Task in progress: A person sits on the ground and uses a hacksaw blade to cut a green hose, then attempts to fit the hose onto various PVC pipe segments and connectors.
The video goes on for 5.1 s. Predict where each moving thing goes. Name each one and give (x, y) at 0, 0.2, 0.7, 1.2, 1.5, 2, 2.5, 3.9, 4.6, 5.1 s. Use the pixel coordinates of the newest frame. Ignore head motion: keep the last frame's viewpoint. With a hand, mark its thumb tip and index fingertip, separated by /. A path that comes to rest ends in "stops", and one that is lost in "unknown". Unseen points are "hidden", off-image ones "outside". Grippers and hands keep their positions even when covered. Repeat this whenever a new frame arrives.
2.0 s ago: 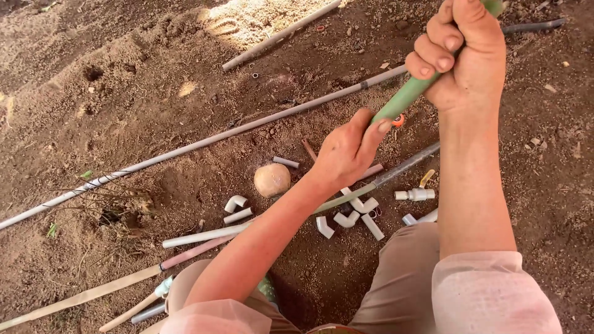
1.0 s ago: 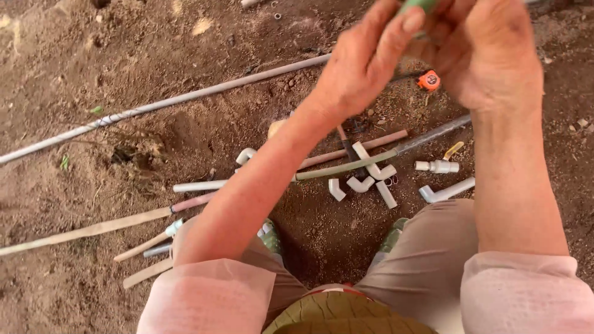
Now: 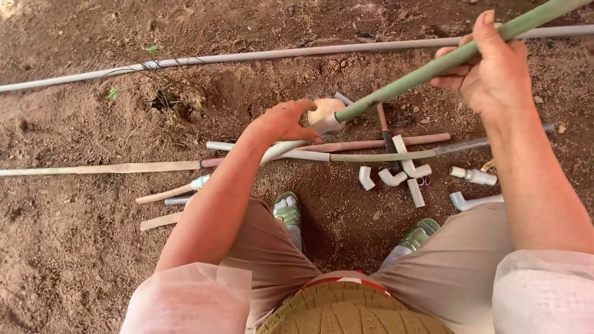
green hose with white pipe end: (348, 113) (352, 104) (354, 87) (358, 78) (366, 78) (364, 78) (358, 89) (367, 117) (361, 127) (361, 127)
green hose with dark gray pipe end: (404, 157) (404, 157) (404, 157) (404, 157) (404, 157) (404, 157) (404, 157) (389, 153) (432, 108) (450, 117)
light gray straight PVC pipe: (274, 151) (274, 151) (274, 151) (274, 151) (274, 151) (274, 151) (274, 151) (248, 147) (228, 101) (236, 100)
left hand: (317, 144)/(313, 108) (318, 141)/(316, 118) (321, 108)/(319, 92) (319, 103)/(321, 82) (325, 102)/(325, 84) (322, 98)/(326, 77) (320, 106)/(321, 86) (344, 120)/(339, 101) (340, 124)/(337, 95) (340, 123)/(336, 105)
right hand: (490, 11)/(466, 40) (508, 14)/(483, 40) (479, 42)/(463, 54) (461, 46)/(447, 53) (452, 52)/(437, 61) (445, 54)/(430, 63) (405, 61)/(395, 72) (340, 166)/(343, 152) (381, 116)/(388, 108) (396, 122)/(398, 118)

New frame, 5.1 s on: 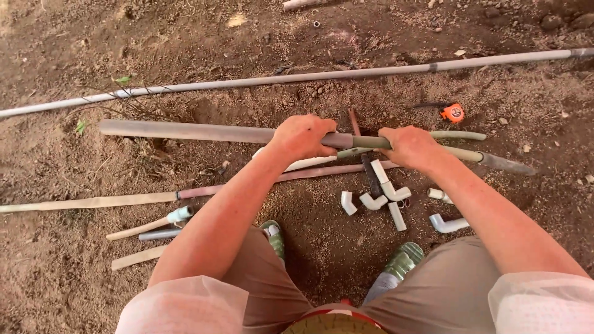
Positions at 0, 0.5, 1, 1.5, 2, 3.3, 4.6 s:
green hose with dark gray pipe end: (436, 150) (449, 138) (447, 69) (467, 105) (474, 98) (455, 106) (459, 130)
light gray straight PVC pipe: (227, 134) (244, 158) (252, 159) (254, 158) (258, 166) (213, 202) (252, 203)
left hand: (330, 154)/(326, 136) (340, 164)/(329, 147) (339, 134)/(323, 128) (352, 150)/(329, 140) (334, 152)/(328, 142) (345, 169)/(337, 161) (342, 170)/(338, 167)
right hand: (384, 151)/(386, 147) (393, 148)/(390, 145) (484, 69)/(475, 80) (511, 75)/(505, 78) (523, 59)/(522, 61) (498, 66)/(494, 66) (533, 91)/(526, 93)

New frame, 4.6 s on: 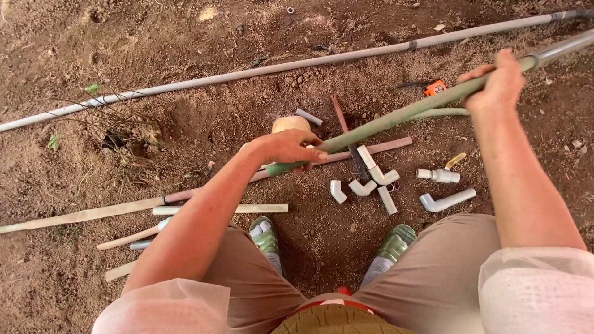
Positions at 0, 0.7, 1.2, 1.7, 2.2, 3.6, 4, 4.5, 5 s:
green hose with dark gray pipe end: (436, 101) (370, 125) (360, 105) (335, 101) (329, 114) (325, 125) (322, 127) (328, 112) (317, 111)
left hand: (321, 156)/(319, 153) (288, 156)/(283, 161) (177, 79)/(258, 83) (191, 58)/(214, 95) (254, 88)/(262, 121) (332, 119)/(324, 139) (299, 107)/(302, 115) (218, 56)/(235, 94) (248, 61)/(261, 98)
right hand: (507, 52)/(499, 55) (396, 131)/(374, 121) (378, 110)/(383, 113) (344, 109)/(352, 113) (327, 123)/(336, 125) (320, 136)/(324, 136) (321, 138)/(325, 136) (329, 125)/(328, 103) (308, 123)/(312, 116)

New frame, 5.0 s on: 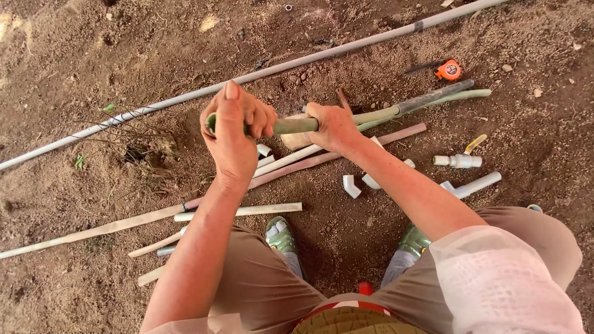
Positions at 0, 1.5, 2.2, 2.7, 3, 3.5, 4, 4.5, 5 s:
green hose with dark gray pipe end: (314, 123) (336, 138) (344, 142) (296, 124) (285, 121) (306, 110) (306, 90) (316, 93) (252, 97)
left hand: (230, 89)/(249, 123) (267, 93)/(281, 128) (305, 87)/(310, 107) (114, 77)/(155, 109) outside/(16, 119) (29, 106)/(81, 115) (44, 85)/(89, 101) (74, 81)/(110, 96) (167, 66)/(205, 71)
right hand: (309, 131)/(312, 125) (283, 145)/(296, 146) (288, 153)/(298, 152) (343, 124)/(331, 81) (408, 130)/(404, 80) (431, 110)/(438, 107) (443, 99)/(444, 95) (447, 101)/(448, 101) (358, 137)/(369, 127)

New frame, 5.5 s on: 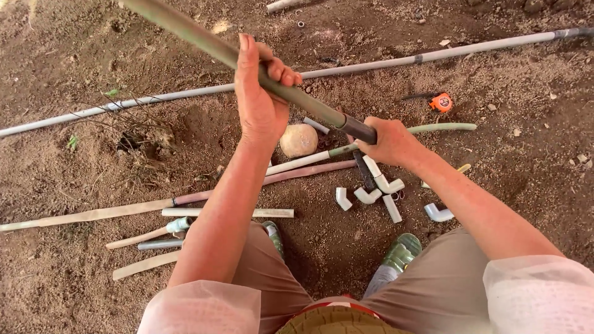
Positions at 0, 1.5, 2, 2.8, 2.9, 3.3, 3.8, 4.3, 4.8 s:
green hose with dark gray pipe end: (292, 96) (267, 95) (274, 116) (299, 122) (296, 126) (302, 127) (308, 134) (319, 145) (314, 122)
left hand: (244, 44)/(266, 65) (195, 45)/(223, 66) (134, 35)/(169, 46) (224, 26)/(244, 54) (225, 29)/(245, 58) (268, 33)/(279, 60) (325, 53)/(324, 70) (361, 65)/(350, 78) (263, 37)/(269, 38)
right hand: (361, 146)/(363, 142) (358, 146)/(368, 141) (365, 184)/(367, 177) (331, 169)/(335, 161) (330, 172)/(333, 163) (329, 168)/(332, 161) (323, 167)/(327, 160) (323, 166)/(326, 157) (339, 161)/(345, 150)

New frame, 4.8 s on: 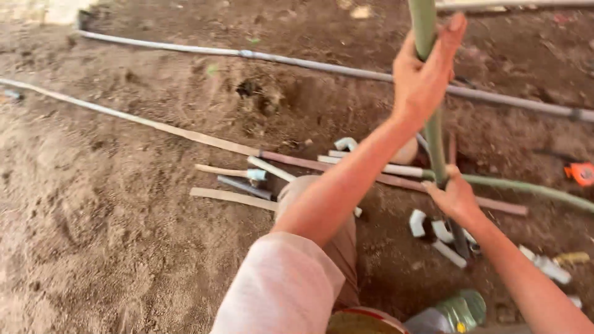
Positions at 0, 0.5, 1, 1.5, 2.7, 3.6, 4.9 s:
green hose with dark gray pipe end: (434, 139) (431, 123) (485, 105) (495, 129) (466, 127) (507, 161) (452, 140)
left hand: (453, 36)/(451, 39) (418, 19)/(416, 28) (402, 26)/(400, 31) (468, 128)/(462, 119) (424, 142)/(409, 122) (440, 166)/(447, 144) (433, 150)/(433, 134)
right hand: (430, 187)/(442, 178) (444, 201)/(455, 201) (537, 211)/(552, 196) (547, 199)/(568, 181) outside outside (556, 206)/(553, 197)

